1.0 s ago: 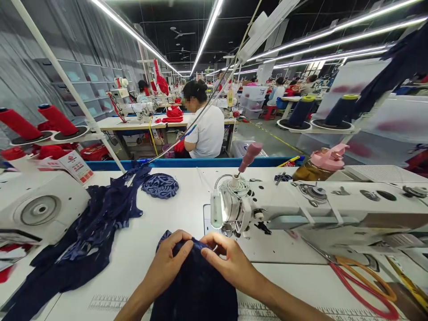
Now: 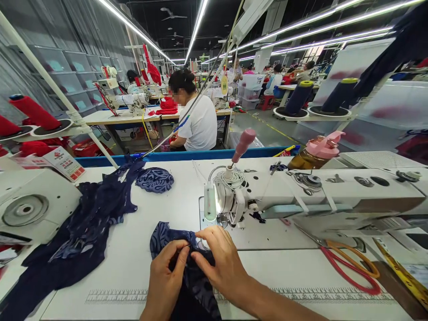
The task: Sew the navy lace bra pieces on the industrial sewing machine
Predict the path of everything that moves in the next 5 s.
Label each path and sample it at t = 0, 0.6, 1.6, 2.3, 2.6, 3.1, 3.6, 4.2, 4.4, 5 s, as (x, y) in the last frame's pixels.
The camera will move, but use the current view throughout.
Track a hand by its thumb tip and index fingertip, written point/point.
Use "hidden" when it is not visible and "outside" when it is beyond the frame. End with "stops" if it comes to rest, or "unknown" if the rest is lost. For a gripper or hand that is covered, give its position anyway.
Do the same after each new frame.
navy lace bra with patterned cups: (187, 272) (182, 290) (190, 287) (181, 298) (174, 269) (173, 251) (175, 249) (174, 245) (175, 244) (178, 241)
left hand: (188, 248)/(189, 247) (181, 247)/(188, 260) (191, 237)/(192, 241) (173, 247)/(171, 249) (197, 224)/(197, 229) (215, 239)/(219, 235) (218, 249)/(221, 239) (218, 242)/(223, 231) (218, 240)/(223, 229) (218, 238)/(225, 228)
right hand: (198, 250)/(196, 241) (199, 253)/(197, 261) (203, 256)/(204, 253) (181, 266)/(181, 267) (194, 243)/(201, 252) (222, 247)/(223, 252) unknown

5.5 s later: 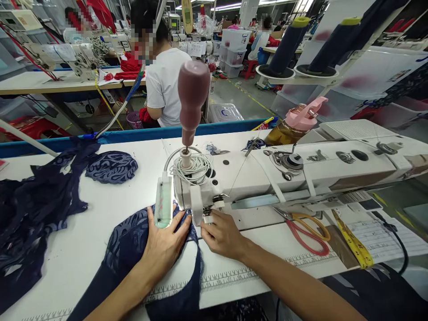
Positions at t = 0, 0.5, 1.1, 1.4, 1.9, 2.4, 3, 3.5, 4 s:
navy lace bra with patterned cups: (134, 245) (136, 238) (142, 239) (134, 237) (135, 237) (134, 233) stops
left hand: (184, 229)/(192, 216) (180, 227)/(190, 215) (185, 249)/(188, 231) (173, 227)/(183, 221) (184, 225)/(192, 223) (179, 219)/(191, 215) (182, 225)/(192, 223) (177, 222)/(189, 216) (181, 226)/(190, 228)
right hand: (205, 223)/(202, 230) (204, 227)/(195, 226) (202, 228)/(189, 225) (204, 230)/(191, 229) (204, 230)/(199, 235) (207, 229)/(196, 227) (204, 238)/(193, 237) (205, 237)/(191, 229) (202, 236)/(193, 238)

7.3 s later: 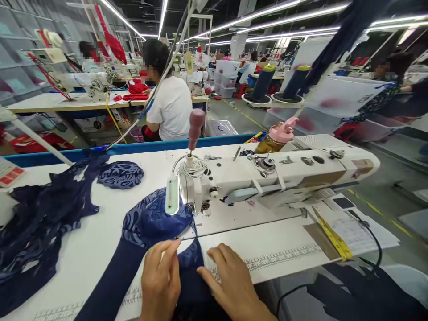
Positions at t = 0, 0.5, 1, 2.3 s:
navy lace bra with patterned cups: (154, 225) (151, 212) (150, 211) (151, 204)
left hand: (174, 255)/(180, 242) (162, 229)/(170, 222) (185, 221)/(190, 219) (183, 222)/(193, 215)
right hand: (206, 263)/(208, 260) (228, 291)/(227, 287) (203, 238)/(191, 234) (207, 243)/(192, 233)

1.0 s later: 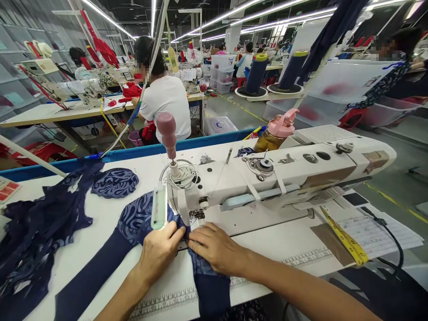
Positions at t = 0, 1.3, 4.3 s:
navy fabric bra piece: (41, 227) (41, 227) (54, 251)
left hand: (179, 231)/(185, 229) (178, 232)/(190, 223) outside/(13, 242)
right hand: (201, 248)/(187, 244) (205, 253)/(188, 243) (108, 275)/(90, 276)

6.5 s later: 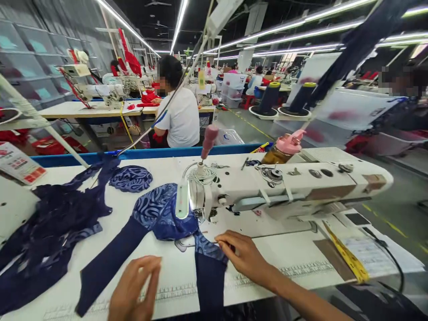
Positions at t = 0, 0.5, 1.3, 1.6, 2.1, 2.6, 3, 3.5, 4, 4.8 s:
navy lace bra with patterned cups: (164, 216) (160, 213) (159, 209) (157, 208) (157, 207) (157, 205) (156, 205) stops
left hand: (151, 269)/(157, 255) (182, 231)/(189, 230) (192, 232)/(201, 230) (192, 231)/(200, 229) (188, 227)/(199, 225) (193, 229)/(198, 224) (195, 235)/(200, 229) (192, 228)/(199, 226) stops
right hand: (221, 242)/(213, 244) (204, 261)/(197, 240) (206, 254)/(199, 242) (207, 250)/(199, 240) (207, 249)/(198, 239) (204, 254)/(197, 238) (207, 254)/(203, 245) (205, 250)/(199, 238) (207, 249)/(201, 237) (206, 245)/(200, 236)

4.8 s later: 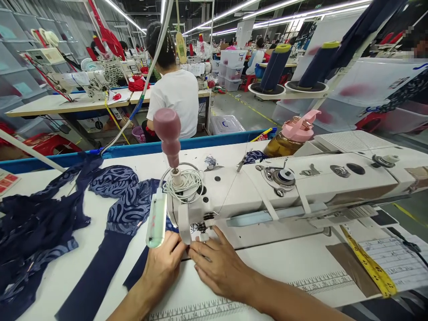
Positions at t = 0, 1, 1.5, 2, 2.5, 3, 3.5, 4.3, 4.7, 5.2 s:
navy lace bra with patterned cups: (134, 212) (133, 213) (132, 210) (131, 209) (126, 229) (107, 276) (146, 277) (139, 257) (130, 248) (132, 239)
left hand: (178, 243)/(190, 238) (180, 243)/(192, 236) (168, 247)/(188, 234) (169, 232)/(182, 224) (136, 263)/(155, 255) (62, 317)/(70, 286) (165, 213)/(168, 208) (185, 240)/(181, 229) (178, 246)/(186, 230) (174, 232)/(182, 221)
right hand: (196, 264)/(189, 252) (199, 241)/(198, 244) (197, 245)/(194, 239) (208, 230)/(204, 234) (180, 258)/(165, 257) (93, 295)/(80, 293) (190, 268)/(186, 244) (192, 269)/(187, 260) (193, 273)/(184, 260) (193, 272)/(185, 257)

